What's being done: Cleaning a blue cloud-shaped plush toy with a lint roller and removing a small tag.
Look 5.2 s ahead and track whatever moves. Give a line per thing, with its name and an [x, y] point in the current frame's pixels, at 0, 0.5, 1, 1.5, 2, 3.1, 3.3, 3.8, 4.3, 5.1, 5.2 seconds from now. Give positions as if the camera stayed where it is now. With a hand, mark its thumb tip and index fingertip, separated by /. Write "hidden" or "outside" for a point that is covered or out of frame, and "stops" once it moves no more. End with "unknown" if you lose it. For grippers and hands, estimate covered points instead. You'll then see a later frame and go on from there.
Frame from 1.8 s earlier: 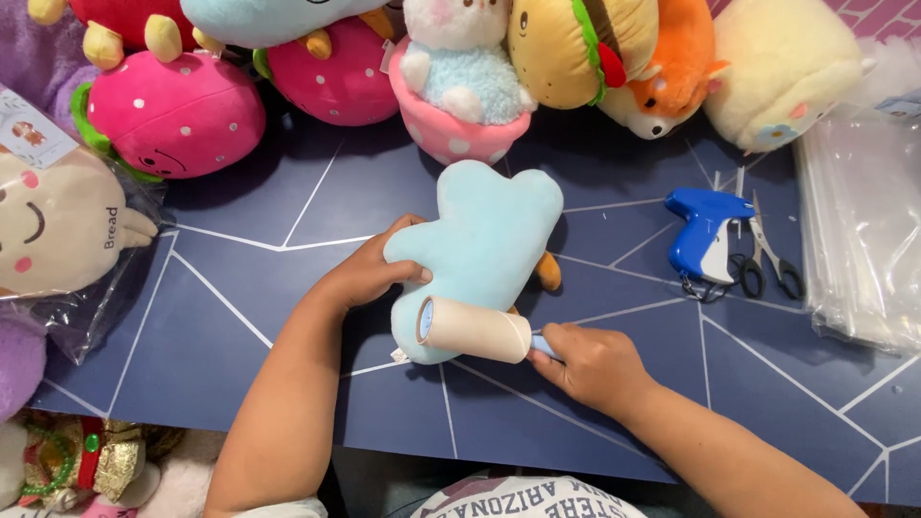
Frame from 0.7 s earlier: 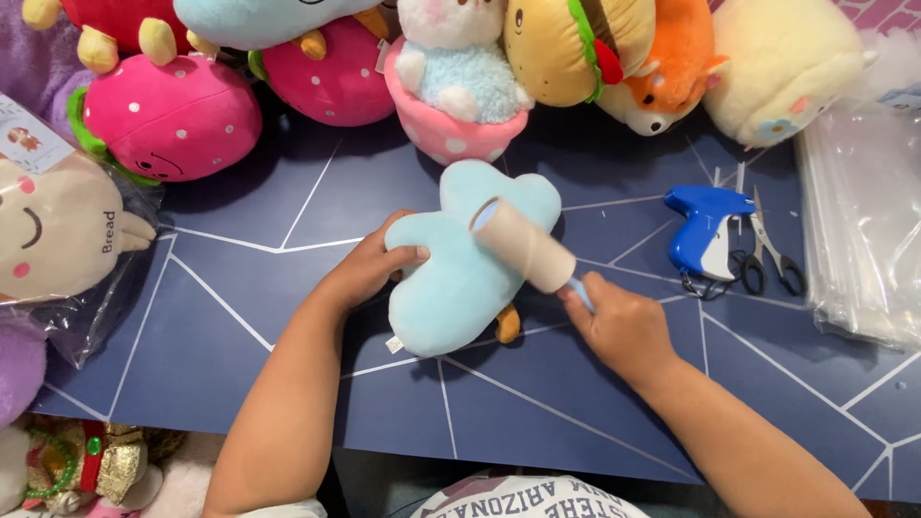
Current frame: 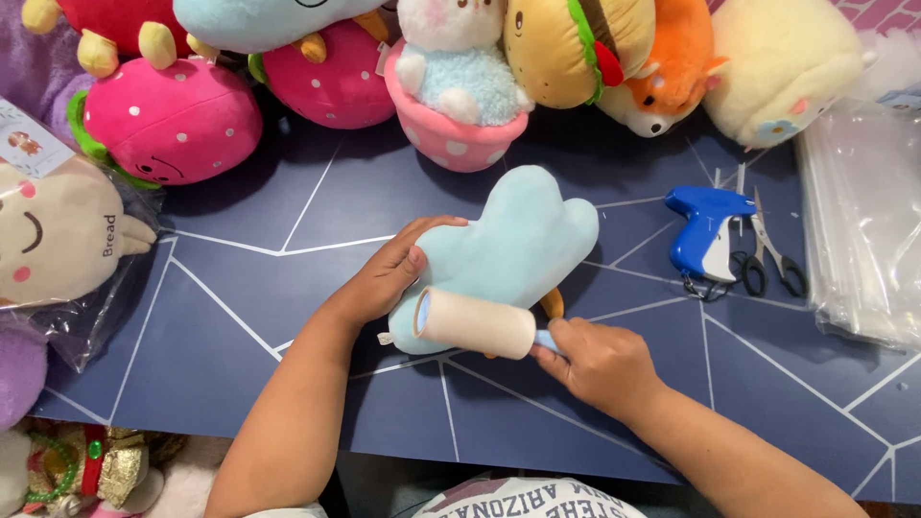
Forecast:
blue cloud-shaped plush toy: [494, 259] [500, 264] [496, 275] [497, 263] [497, 263] [488, 270] [484, 268] [464, 263] stops
lint roller with blue handle: [484, 325] [497, 306] [525, 261] [474, 338] [452, 371] [570, 218] [550, 240] [534, 249] [544, 231] [580, 179] [582, 190]
left hand: [419, 246]/[463, 221] [426, 252]/[475, 235] [436, 258]/[482, 237] [427, 244]/[468, 232] [420, 237]/[463, 229] [445, 289]/[459, 222] [438, 281]/[450, 222] [405, 266]/[413, 224] [403, 267]/[411, 226] [397, 266]/[407, 224] [396, 266]/[405, 225]
right hand: [537, 347]/[562, 341] [546, 334]/[568, 323] [563, 312]/[585, 306] [526, 361]/[555, 352] [512, 382]/[539, 362] [598, 276]/[623, 289] [581, 296]/[604, 308] [565, 301]/[591, 311] [574, 286]/[596, 295] [599, 250]/[606, 248] [605, 262]/[610, 251]

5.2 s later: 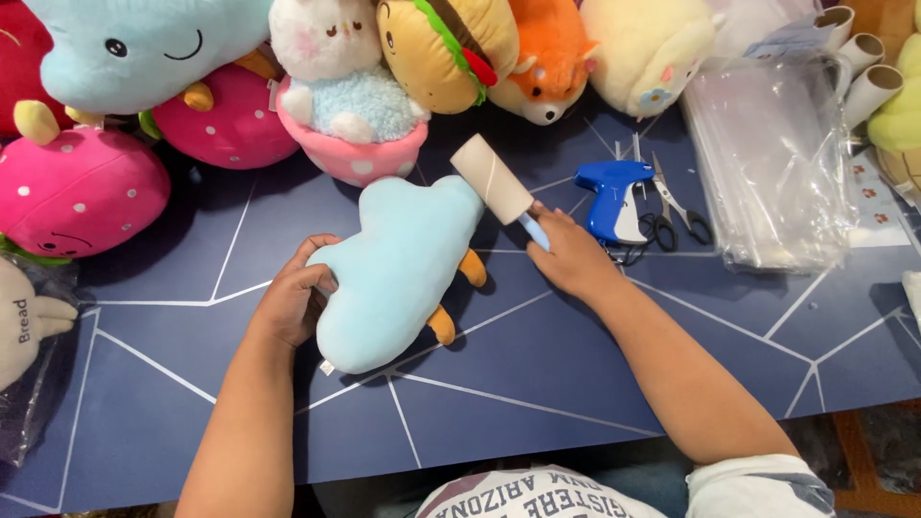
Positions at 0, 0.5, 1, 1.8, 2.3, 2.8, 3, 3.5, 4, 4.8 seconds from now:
blue cloud-shaped plush toy: [396, 272] [396, 271] [420, 261] [522, 315] [528, 314] [498, 307] [448, 267] [442, 288] [440, 311] [447, 306]
lint roller with blue handle: [497, 184] [725, 313] [585, 263] [570, 181] [578, 180] [595, 180] [540, 247] [498, 321] [496, 332] [507, 312]
left hand: [330, 291]/[334, 249] [328, 288]/[340, 246] [361, 291]/[358, 242] [503, 336]/[468, 247] [496, 305]/[495, 273] [471, 310]/[485, 276] [421, 283]/[424, 244] [417, 301]/[425, 254] [410, 252]/[435, 218] [420, 252]/[433, 207]
right hand: [530, 247]/[536, 236] [749, 399]/[773, 414] [624, 319]/[629, 323] [590, 237]/[580, 254] [585, 252]/[586, 246] [599, 246]/[594, 242] [588, 281]/[576, 254] [549, 328]/[536, 307] [548, 335]/[531, 314] [556, 326]/[548, 303]

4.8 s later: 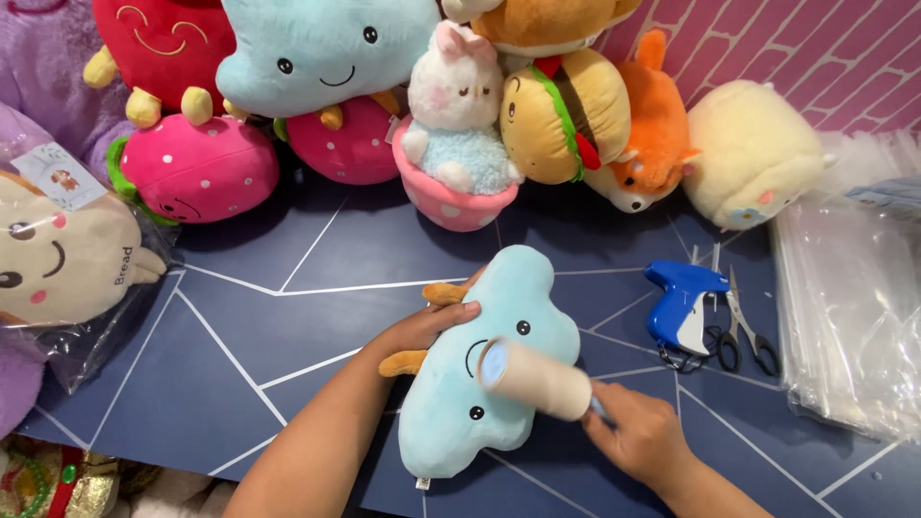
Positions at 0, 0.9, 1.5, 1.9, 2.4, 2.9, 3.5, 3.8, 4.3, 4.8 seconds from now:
blue cloud-shaped plush toy: [489, 363] [477, 338] [477, 332] [481, 337] [482, 344] [482, 344] [486, 350] stops
lint roller with blue handle: [541, 383] [526, 316] [509, 355] [512, 339] [539, 286] [516, 334] [543, 272] [524, 304] [541, 264] [525, 288]
left hand: [480, 305]/[498, 263] [450, 289]/[463, 248] [449, 287]/[469, 241] [455, 288]/[475, 240] [461, 294]/[477, 241] [457, 292]/[475, 245] [468, 320]/[480, 260] [471, 298]/[478, 251] [469, 304]/[481, 251] [475, 306]/[488, 268]
right hand: [588, 412]/[585, 386] [578, 347]/[598, 350] [567, 369]/[601, 376] [568, 360]/[595, 366] [581, 329]/[614, 347] [562, 361]/[586, 363] [583, 319]/[610, 333] [571, 340]/[599, 354] [580, 314]/[617, 338] [568, 333]/[608, 354]

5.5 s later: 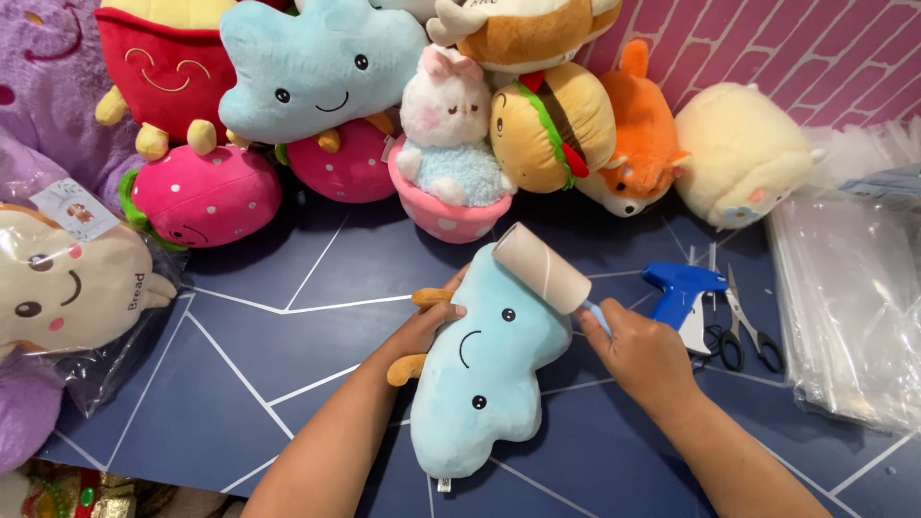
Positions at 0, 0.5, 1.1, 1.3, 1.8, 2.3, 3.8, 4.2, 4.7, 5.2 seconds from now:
blue cloud-shaped plush toy: [486, 360] [479, 327] [489, 344] [493, 350] [502, 363] [491, 341] [448, 303] [448, 305] [449, 324] [456, 325]
lint roller with blue handle: [545, 272] [508, 320] [502, 351] [513, 323] [515, 315] [496, 347] [495, 385] [504, 383] [521, 358] [550, 286]
left hand: [462, 311]/[483, 259] [440, 265]/[466, 252] [435, 275]/[442, 236] [443, 282]/[452, 238] [444, 297]/[468, 251] [431, 279]/[450, 237] [391, 262]/[408, 254] [405, 274]/[401, 256] [411, 272]/[414, 255] [411, 275]/[422, 259]
right hand: [585, 322]/[615, 339] [561, 352]/[596, 367] [564, 375]/[612, 390] [569, 354]/[616, 373] [570, 353]/[613, 367] [554, 376]/[602, 392] [543, 385]/[571, 376] [551, 382]/[568, 367] [555, 366]/[577, 365] [577, 324]/[589, 328]

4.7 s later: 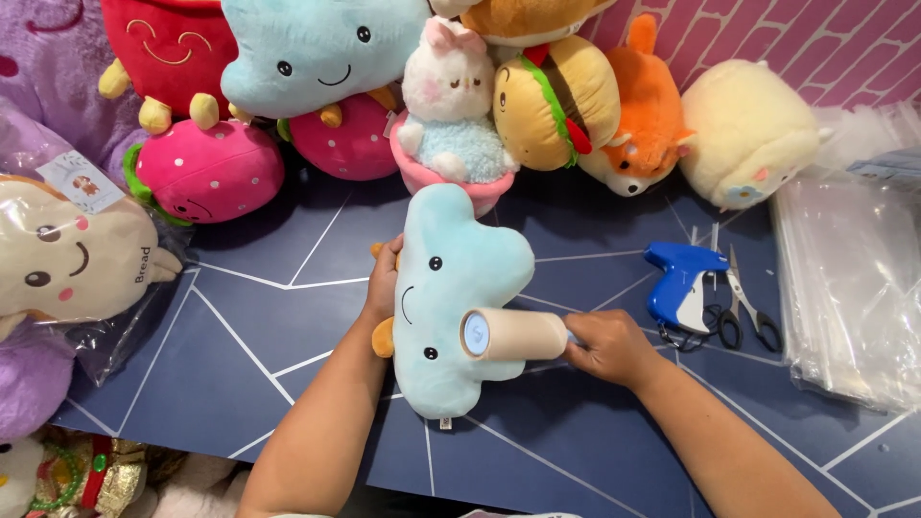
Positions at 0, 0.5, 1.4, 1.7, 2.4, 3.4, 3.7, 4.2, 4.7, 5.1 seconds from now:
blue cloud-shaped plush toy: [449, 302] [457, 302] [471, 308] [476, 310] [480, 323] [465, 293] [463, 294] stops
lint roller with blue handle: [520, 335] [550, 264] [545, 250] [521, 283] [526, 261] [479, 368] [507, 296] [493, 350] [470, 398] [472, 383]
left hand: [412, 250]/[415, 233] [412, 252]/[423, 237] [413, 252]/[427, 212] [414, 250]/[431, 204] [436, 258]/[450, 214] [399, 258]/[413, 235] [399, 251]/[413, 222] [400, 239]/[412, 201] [401, 238]/[415, 200] [400, 248]/[408, 207]
right hand: [553, 343]/[575, 343] [576, 301]/[589, 307] [581, 301]/[602, 315] [564, 325]/[585, 334] [561, 310]/[587, 323] [524, 377]/[553, 376] [544, 330]/[564, 327] [532, 364]/[554, 362] [515, 389]/[544, 382] [523, 378]/[551, 373]

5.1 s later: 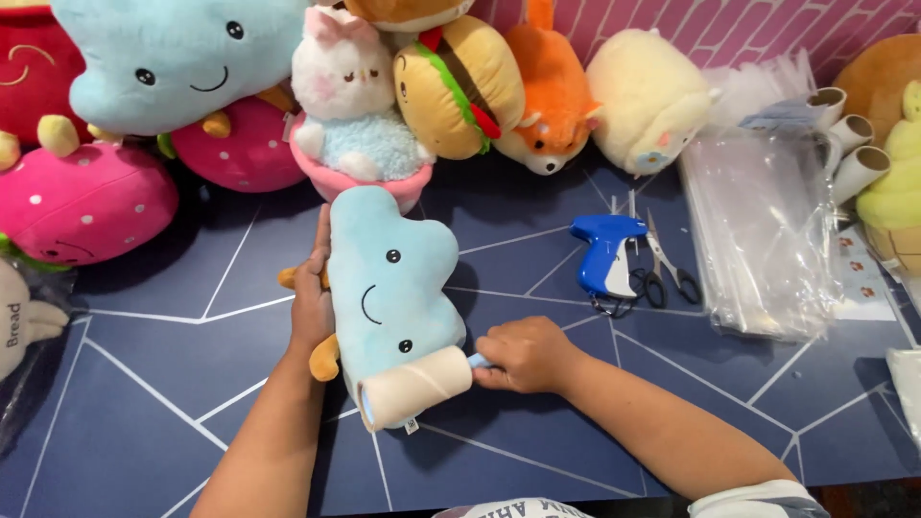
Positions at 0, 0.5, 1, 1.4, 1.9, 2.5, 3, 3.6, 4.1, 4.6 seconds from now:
blue cloud-shaped plush toy: [391, 298] [392, 280] [367, 267] [428, 236] [450, 262] [419, 249] [423, 248] [425, 237] [436, 242] [435, 254]
lint roller with blue handle: [420, 386] [467, 244] [468, 260] [593, 176] [564, 186] [491, 234] [496, 228] [453, 290] [447, 289] [466, 256]
left hand: [320, 259]/[323, 214] [311, 290]/[286, 246] [273, 311]/[239, 267] [282, 296]/[307, 236] [406, 272]/[376, 251] [400, 292]/[372, 250] [395, 293]/[375, 252] [398, 302]/[370, 247] [399, 305]/[366, 244] [405, 306]/[373, 241]
right hand: [470, 371]/[498, 359] [477, 313]/[485, 291] [461, 363]/[483, 328] [531, 259]/[556, 254] [532, 242]/[547, 244] [515, 277]/[522, 266] [529, 270]/[536, 264] [493, 304]/[504, 291] [490, 310]/[500, 296] [501, 299]/[513, 286]

